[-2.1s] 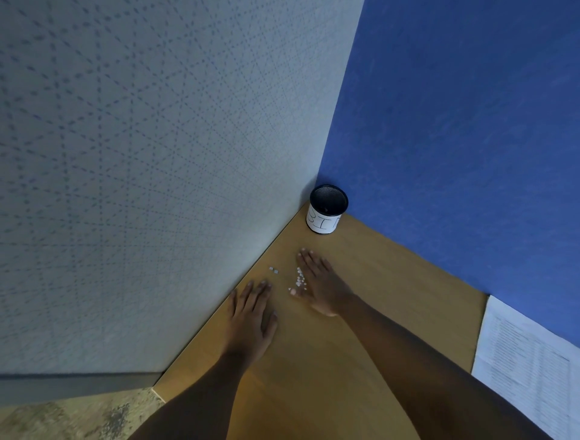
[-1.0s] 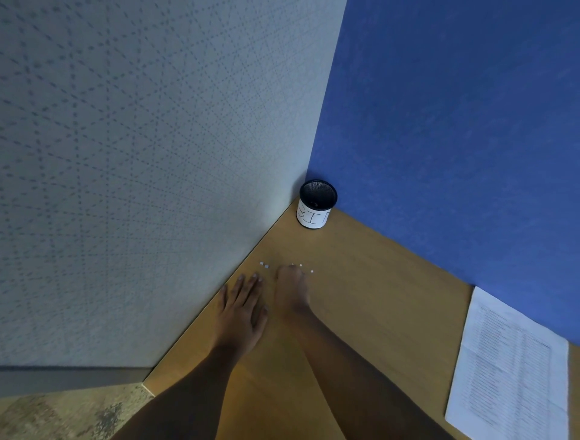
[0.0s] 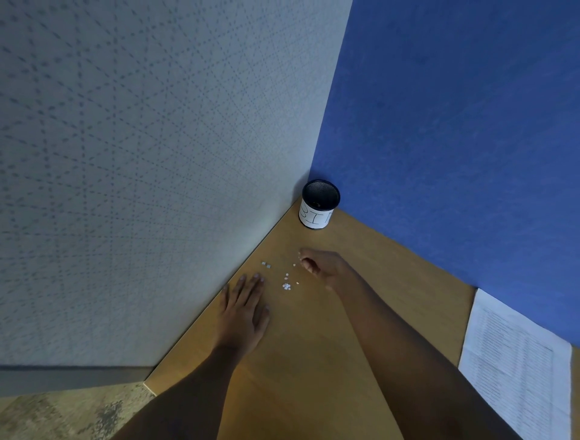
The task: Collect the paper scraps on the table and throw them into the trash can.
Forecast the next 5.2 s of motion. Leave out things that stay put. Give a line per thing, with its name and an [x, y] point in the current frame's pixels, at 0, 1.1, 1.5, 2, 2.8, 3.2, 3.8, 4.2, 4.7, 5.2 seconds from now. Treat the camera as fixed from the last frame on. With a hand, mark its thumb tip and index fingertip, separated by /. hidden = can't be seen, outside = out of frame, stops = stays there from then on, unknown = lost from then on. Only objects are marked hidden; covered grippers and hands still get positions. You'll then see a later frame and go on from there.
right hand: [298, 258]/[300, 257] [323, 192]/[321, 189] [327, 242]/[325, 231] [294, 252]/[302, 233] [282, 279]/[273, 264] [305, 269]/[299, 259] [289, 298]/[284, 289] [295, 283]/[289, 276] [294, 275]/[290, 275] [301, 247]/[303, 245]

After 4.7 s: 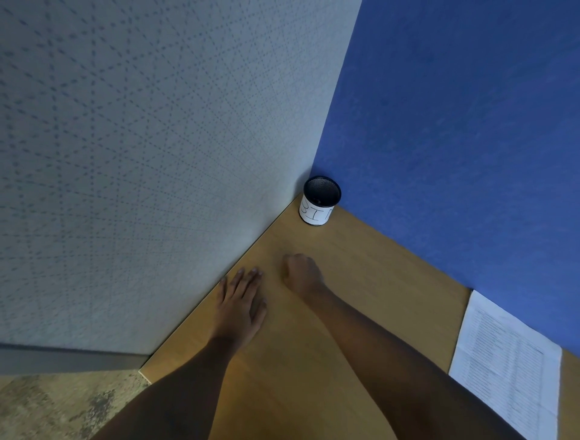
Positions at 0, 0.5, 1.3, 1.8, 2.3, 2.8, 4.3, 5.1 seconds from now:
right hand: [292, 270]/[288, 269] [300, 242]/[303, 240] [338, 188]/[327, 184] [320, 236]/[317, 230] [289, 291]/[298, 264] [288, 320]/[298, 295] [290, 281]/[283, 276] [288, 271]/[286, 263]

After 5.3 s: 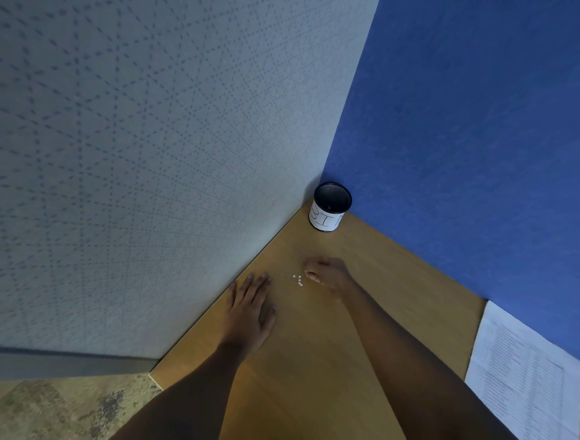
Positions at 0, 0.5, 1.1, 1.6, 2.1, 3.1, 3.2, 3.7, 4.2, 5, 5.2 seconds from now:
small white paper scraps: [298, 280] [298, 280] [298, 280] [298, 280] [298, 280] [298, 280] [298, 280] [301, 288] stops
right hand: [304, 269]/[304, 266] [335, 197]/[334, 196] [334, 201]/[335, 191] [339, 202]/[335, 189] [306, 257]/[293, 251] [303, 254]/[298, 236] [300, 251]/[297, 233] [308, 289]/[301, 272] [296, 312]/[303, 288] [313, 294]/[304, 291] [313, 293]/[303, 292]

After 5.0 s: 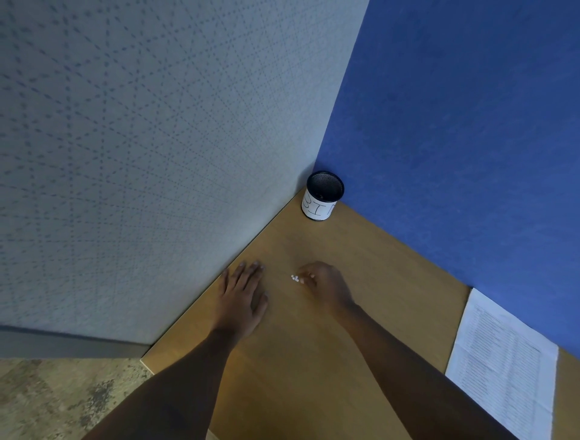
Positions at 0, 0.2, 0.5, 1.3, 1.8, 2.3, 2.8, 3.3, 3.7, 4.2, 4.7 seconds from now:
right hand: [305, 281]/[296, 278] [305, 280]/[295, 279] [303, 272]/[297, 274] [301, 275]/[298, 277] [307, 228]/[308, 229] [336, 188]/[330, 185] [309, 217]/[304, 216] [303, 278]/[297, 275] [300, 271]/[299, 271] [298, 272]/[300, 269] [310, 272]/[303, 272]

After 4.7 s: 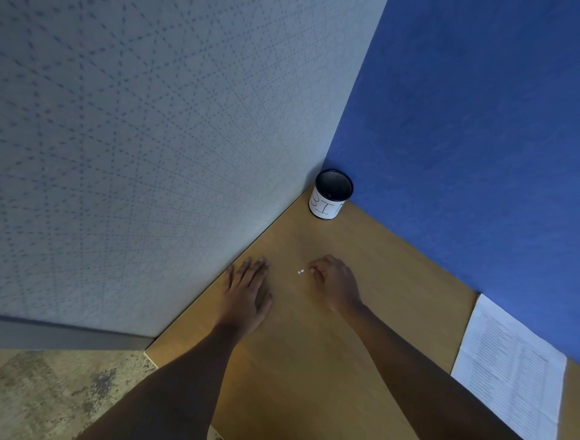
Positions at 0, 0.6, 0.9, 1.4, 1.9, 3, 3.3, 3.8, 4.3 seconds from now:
right hand: [315, 271]/[307, 270] [304, 272]/[302, 272] [299, 268]/[301, 271] [302, 264]/[303, 267] [307, 245]/[309, 250] [311, 237]/[307, 238] [304, 267]/[306, 274] [303, 260]/[302, 267] [296, 271]/[303, 271]

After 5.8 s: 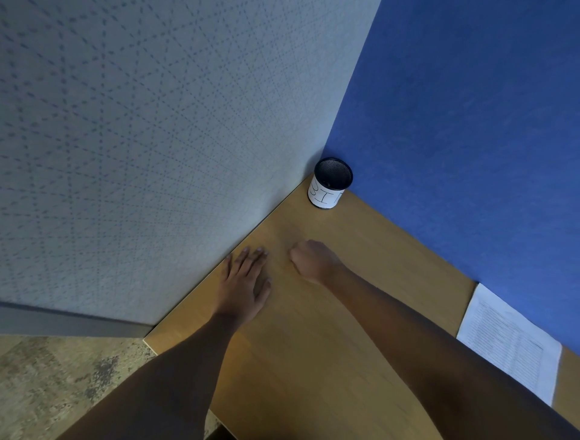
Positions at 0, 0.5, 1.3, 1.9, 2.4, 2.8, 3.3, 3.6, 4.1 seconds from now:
right hand: [301, 254]/[301, 259] [297, 256]/[296, 257] [301, 259]/[301, 259] [300, 265]/[290, 261] [306, 256]/[300, 252] [310, 253]/[304, 253] [310, 247]/[309, 254] [304, 247]/[304, 250] [299, 247]/[304, 246]

